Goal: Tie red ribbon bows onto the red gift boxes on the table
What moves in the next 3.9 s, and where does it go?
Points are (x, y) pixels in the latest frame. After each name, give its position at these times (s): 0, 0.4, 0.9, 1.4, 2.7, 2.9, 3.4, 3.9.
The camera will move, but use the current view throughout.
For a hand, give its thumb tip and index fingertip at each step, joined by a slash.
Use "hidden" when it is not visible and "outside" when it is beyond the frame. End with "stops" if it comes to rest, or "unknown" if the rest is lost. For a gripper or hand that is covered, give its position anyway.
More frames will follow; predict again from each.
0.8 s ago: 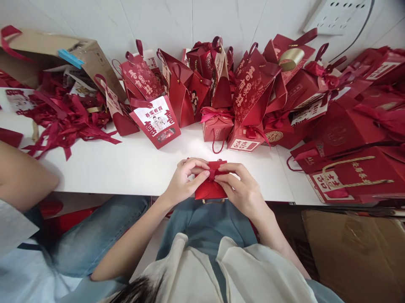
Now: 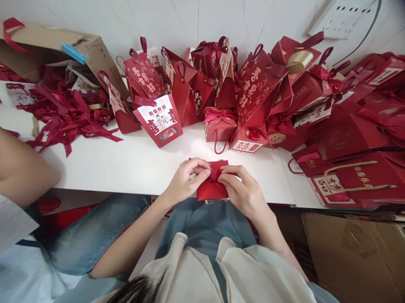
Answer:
left hand: (210, 170)/(210, 172) (209, 169)/(209, 172) (210, 169)/(210, 171) (210, 169)/(211, 171) (201, 178)/(194, 189) (200, 176)/(190, 187) (199, 176)/(190, 185) (198, 176)/(192, 179)
right hand: (226, 179)/(217, 181) (219, 181)/(215, 175) (220, 182)/(214, 182) (225, 179)/(219, 182) (225, 180)/(233, 194) (228, 178)/(235, 191) (233, 178)/(238, 189) (242, 161)/(243, 175)

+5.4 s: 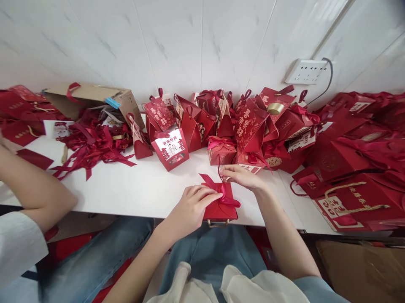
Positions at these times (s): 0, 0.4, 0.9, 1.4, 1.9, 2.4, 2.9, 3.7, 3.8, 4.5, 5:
red gift box with ribbon bow and gold rope handles: (220, 204) (220, 203) (220, 202) (220, 202) (219, 200) (219, 199) (219, 199) (218, 201) (219, 202) (215, 192) (217, 193)
left hand: (203, 203)/(222, 195) (202, 203)/(221, 198) (202, 204)/(220, 195) (205, 206)/(223, 197) (207, 204)/(225, 198) (203, 202)/(223, 198) (204, 197)/(195, 211) (188, 188)/(194, 189) (185, 186)/(192, 179) (206, 194)/(195, 185) (215, 187)/(223, 189)
right hand: (218, 171)/(222, 177) (223, 177)/(224, 180) (220, 175)/(218, 167) (223, 172)/(223, 164) (222, 169)/(220, 163) (237, 171)/(238, 177) (233, 191)/(240, 205) (240, 216)/(235, 200) (230, 229)/(230, 199) (223, 212)/(235, 175) (231, 197)/(236, 212)

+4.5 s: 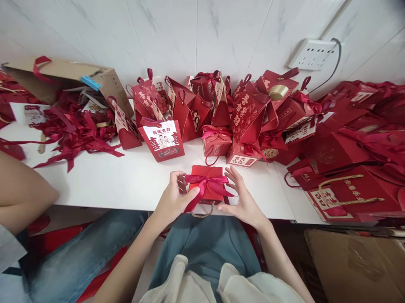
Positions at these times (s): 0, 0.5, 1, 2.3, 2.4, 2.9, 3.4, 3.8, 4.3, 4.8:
red gift box with ribbon bow and gold rope handles: (207, 185) (209, 186) (210, 187) (207, 186) (207, 186) (214, 189) (221, 193) (221, 194) (222, 197) (224, 198)
left hand: (197, 188)/(187, 178) (208, 180)/(215, 183) (207, 180)/(215, 179) (192, 177)/(189, 185) (191, 175)/(188, 182) (221, 217)/(224, 220) (226, 226)/(227, 230) (226, 227)/(228, 232) (232, 233)/(231, 242) (234, 235)/(237, 251)
right hand: (215, 206)/(229, 167) (224, 191)/(229, 205) (218, 204)/(215, 217) (210, 203)/(220, 163) (210, 203)/(219, 163) (217, 218)/(246, 165) (223, 223)/(259, 169) (224, 227)/(259, 170) (225, 230)/(261, 173) (228, 234)/(266, 175)

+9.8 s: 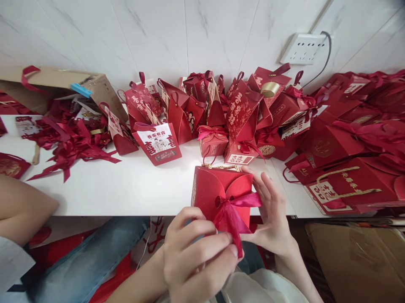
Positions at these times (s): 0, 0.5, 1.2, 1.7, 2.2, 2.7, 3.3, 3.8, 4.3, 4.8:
red gift box with ribbon bow and gold rope handles: (222, 199) (222, 200) (222, 200) (222, 200) (221, 200) (221, 200) (222, 199) (221, 199) (222, 200) (277, 175)
left hand: (236, 237)/(237, 254) (238, 237)/(235, 249) (237, 241)/(235, 251) (237, 241)/(235, 251) (236, 242)/(233, 250) (236, 240)/(234, 250) (233, 238)/(234, 253) (235, 237)/(235, 253) (239, 243)/(234, 253) (204, 179)/(202, 184)
right hand: (228, 235)/(262, 175) (231, 235)/(263, 175) (231, 235)/(263, 176) (230, 236)/(263, 176) (228, 239)/(262, 175) (228, 240)/(261, 175) (227, 240)/(262, 175) (229, 238)/(262, 175) (229, 233)/(262, 175) (319, 186)/(285, 164)

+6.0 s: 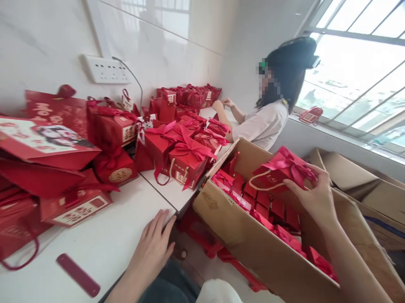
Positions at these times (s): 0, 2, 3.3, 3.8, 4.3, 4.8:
flat dark red stick: (78, 274) hidden outside (65, 292) outside (5, 267)

